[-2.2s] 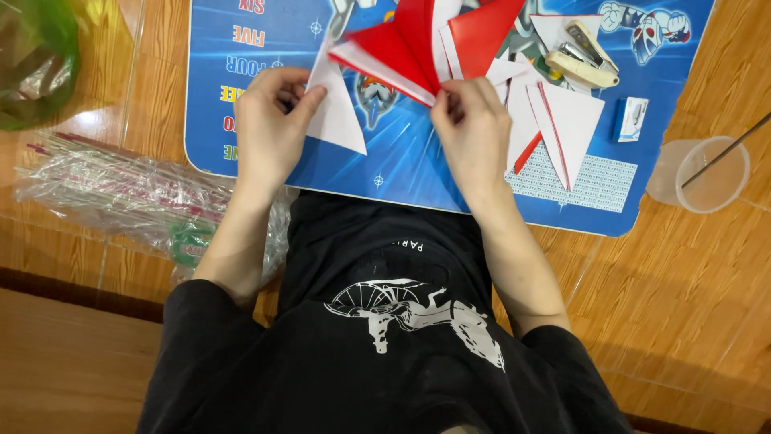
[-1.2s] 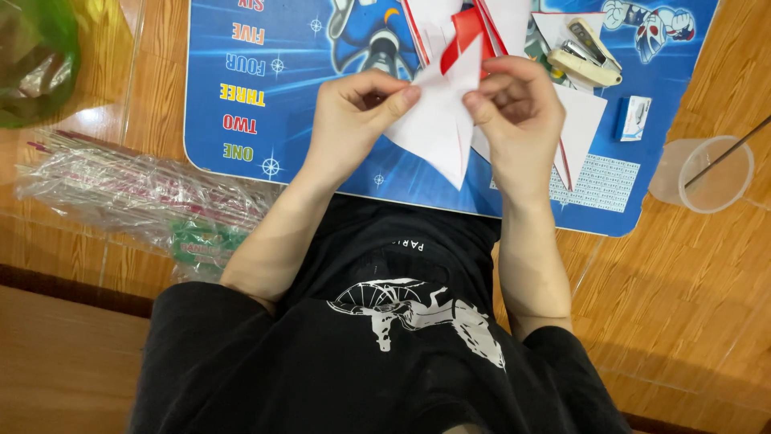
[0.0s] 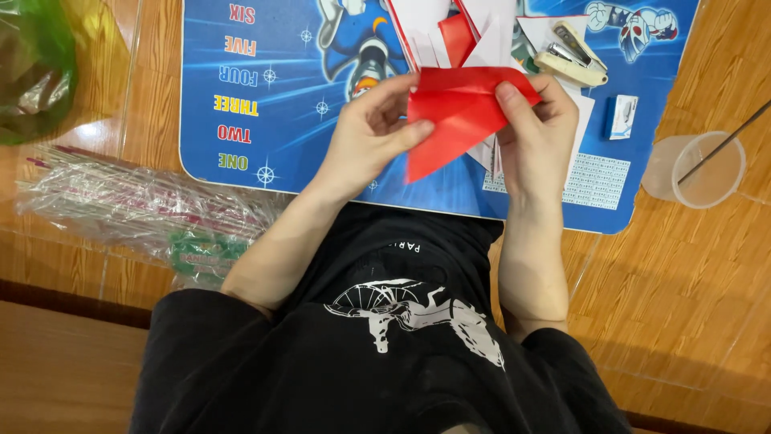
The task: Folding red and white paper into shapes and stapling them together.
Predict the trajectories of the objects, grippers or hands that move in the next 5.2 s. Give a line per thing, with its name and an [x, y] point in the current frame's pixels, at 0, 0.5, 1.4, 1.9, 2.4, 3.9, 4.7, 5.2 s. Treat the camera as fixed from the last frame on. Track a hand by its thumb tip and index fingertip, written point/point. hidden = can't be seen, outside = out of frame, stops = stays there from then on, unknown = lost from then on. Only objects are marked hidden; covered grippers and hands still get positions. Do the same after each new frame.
red and white folded paper: [458, 111] [464, 92] [442, 85] [479, 112] [487, 133] [478, 129] [463, 147] [365, 70]
left hand: [419, 116]/[425, 83] [421, 109]/[408, 78] [428, 107]/[421, 89] [447, 121]/[437, 111] [449, 111]/[451, 102] [450, 126]/[449, 84] [474, 135]/[465, 118] [346, 47]/[344, 39]
right hand: [507, 89]/[509, 91] [504, 93]/[519, 63] [530, 117]/[576, 71] [501, 121]/[506, 100] [511, 111]/[508, 105] [514, 115]/[516, 114] [479, 140]/[490, 136] [531, 133]/[536, 134]

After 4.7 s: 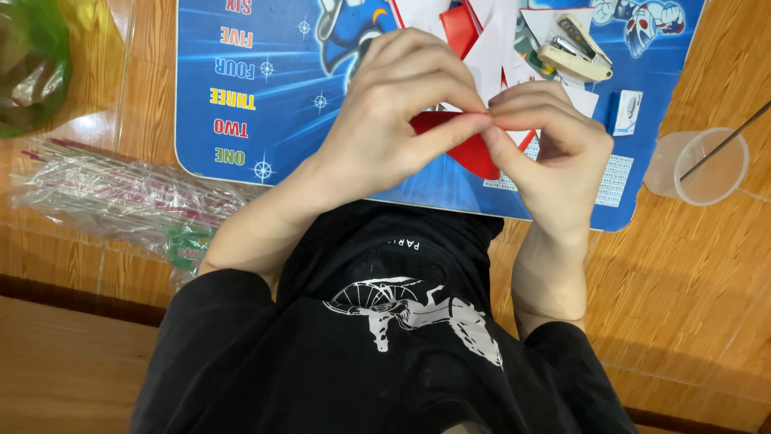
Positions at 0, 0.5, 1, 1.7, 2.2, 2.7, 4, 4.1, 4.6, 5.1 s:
red and white folded paper: [467, 139] [366, 57] [388, 99] [385, 138] [412, 135] [411, 133] [411, 131] [412, 131] [413, 132] [387, 130]
left hand: [479, 126]/[470, 108] [346, 32]/[343, 24] [400, 173]/[405, 141] [400, 174]/[399, 157] [414, 139]/[409, 134] [410, 136]/[407, 129] [410, 129]/[405, 122] [409, 129]/[405, 122] [410, 132]/[406, 120] [404, 177]/[407, 137]
right hand: [483, 131]/[494, 127] [536, 124]/[542, 125] [437, 145]/[439, 142] [427, 176]/[421, 159] [438, 158]/[438, 139] [446, 165]/[444, 140] [447, 165]/[441, 131] [447, 164]/[442, 130] [448, 162]/[443, 130] [458, 162]/[451, 132]

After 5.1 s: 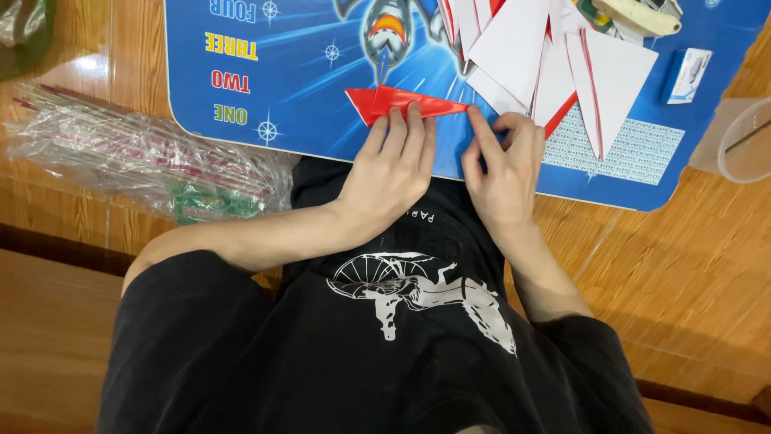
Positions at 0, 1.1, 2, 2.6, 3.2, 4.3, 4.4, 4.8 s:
red and white folded paper: [400, 102] [400, 107] [384, 103] [392, 109] [401, 111] [409, 103] [414, 106] [440, 103]
left hand: [416, 158]/[422, 113] [378, 139]/[380, 110] [423, 171]/[422, 110] [376, 177]/[377, 122] [383, 160]/[383, 125] [396, 122]/[388, 80] [402, 126]/[397, 100] [422, 103]/[414, 43]
right hand: [476, 143]/[472, 108] [433, 156]/[421, 111] [442, 156]/[449, 111] [441, 157]/[437, 112] [436, 171]/[424, 116] [435, 158]/[442, 103] [434, 152]/[444, 108] [455, 138]/[469, 133]

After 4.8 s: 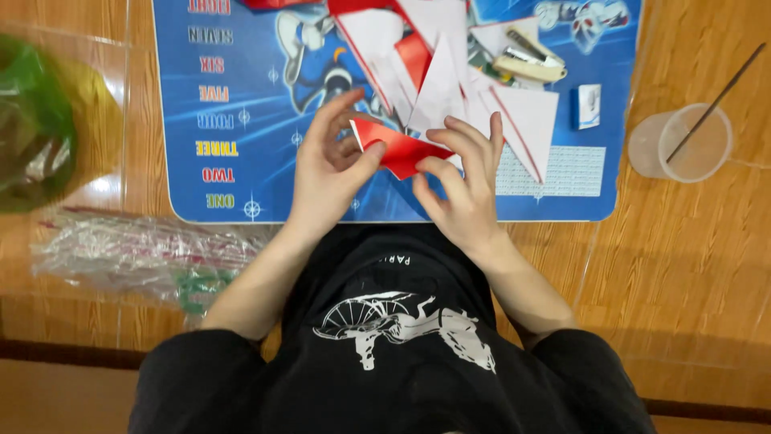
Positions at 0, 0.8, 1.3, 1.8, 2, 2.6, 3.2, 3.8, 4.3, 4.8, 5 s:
red and white folded paper: [398, 148] [498, 94] [490, 101] [470, 105] [476, 104] [466, 101] [488, 146] [488, 141] [483, 131] [481, 120] [476, 107]
left hand: [382, 150]/[369, 107] [473, 141]/[456, 68] [455, 125]/[470, 94] [457, 120]/[461, 92] [448, 118]/[451, 91] [443, 106]/[443, 75] [453, 156]/[473, 135] [460, 151]/[472, 129] [462, 151]/[484, 125] [467, 119]/[481, 79] [458, 97]/[462, 68]
right hand: [417, 175]/[425, 168] [479, 110]/[554, 60] [481, 109]/[499, 88] [481, 118]/[501, 92] [473, 128]/[496, 113] [453, 132]/[463, 118] [490, 133]/[495, 142] [492, 132]/[488, 140] [496, 116]/[482, 125] [494, 103]/[472, 109] [490, 91]/[464, 96]

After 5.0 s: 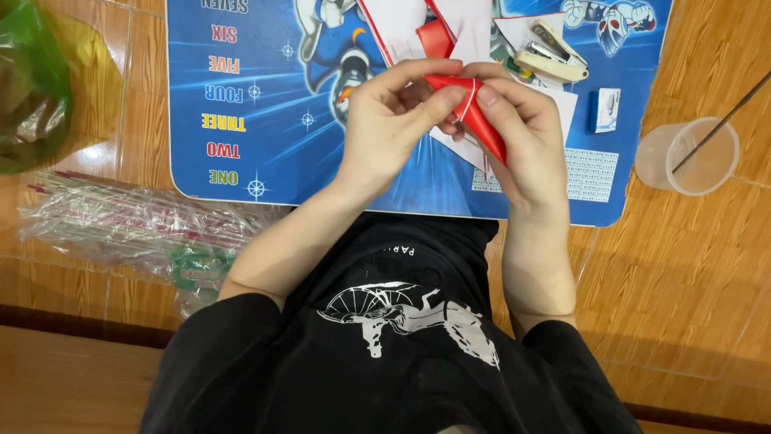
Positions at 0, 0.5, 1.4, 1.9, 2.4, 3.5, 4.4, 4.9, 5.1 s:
red and white folded paper: [472, 108] [469, 98] [449, 102] [459, 109] [472, 105] [486, 114] [439, 63] [466, 88] [464, 93]
cream stapler: [552, 57] [552, 57] [557, 52] [506, 124] [507, 136] [514, 138] [538, 60] [529, 57] [529, 57]
left hand: [455, 98]/[459, 69] [455, 79]/[462, 54] [429, 77]/[438, 54] [441, 91]/[449, 63] [462, 119]/[468, 83] [473, 160]/[475, 99] [385, 61]/[409, 70] [409, 83]/[432, 67] [415, 85]/[433, 56]
right hand: [487, 93]/[461, 97] [484, 85]/[462, 85] [548, 69]/[569, 40] [511, 146]/[499, 109] [493, 167]/[493, 107] [485, 152]/[510, 107] [524, 76]/[558, 29] [455, 122]/[463, 98] [445, 117]/[448, 103]

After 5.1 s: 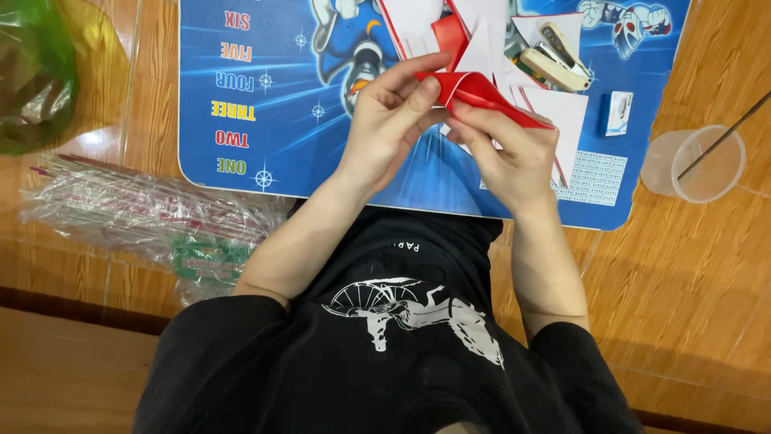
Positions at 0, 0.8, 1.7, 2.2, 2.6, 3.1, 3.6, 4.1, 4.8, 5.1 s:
red and white folded paper: [476, 94] [499, 101] [421, 111] [284, 10] hidden hidden hidden hidden hidden hidden
red and white folded paper: [482, 53] [482, 53] [482, 53] [482, 53] [482, 53] [460, 100] [503, 76] [512, 98] [476, 104] [491, 97]
left hand: [427, 85]/[446, 56] [449, 114]/[464, 85] [403, 50]/[419, 50] [267, 3]/outside unknown
right hand: [456, 118]/[459, 104] [469, 127]/[470, 127] [417, 158]/[421, 151] [438, 139]/[435, 97] [485, 83]/[489, 65] [479, 81]/[490, 83] [533, 46]/[524, 74] [521, 75]/[512, 99] [499, 104]/[495, 85] [477, 121]/[493, 75]

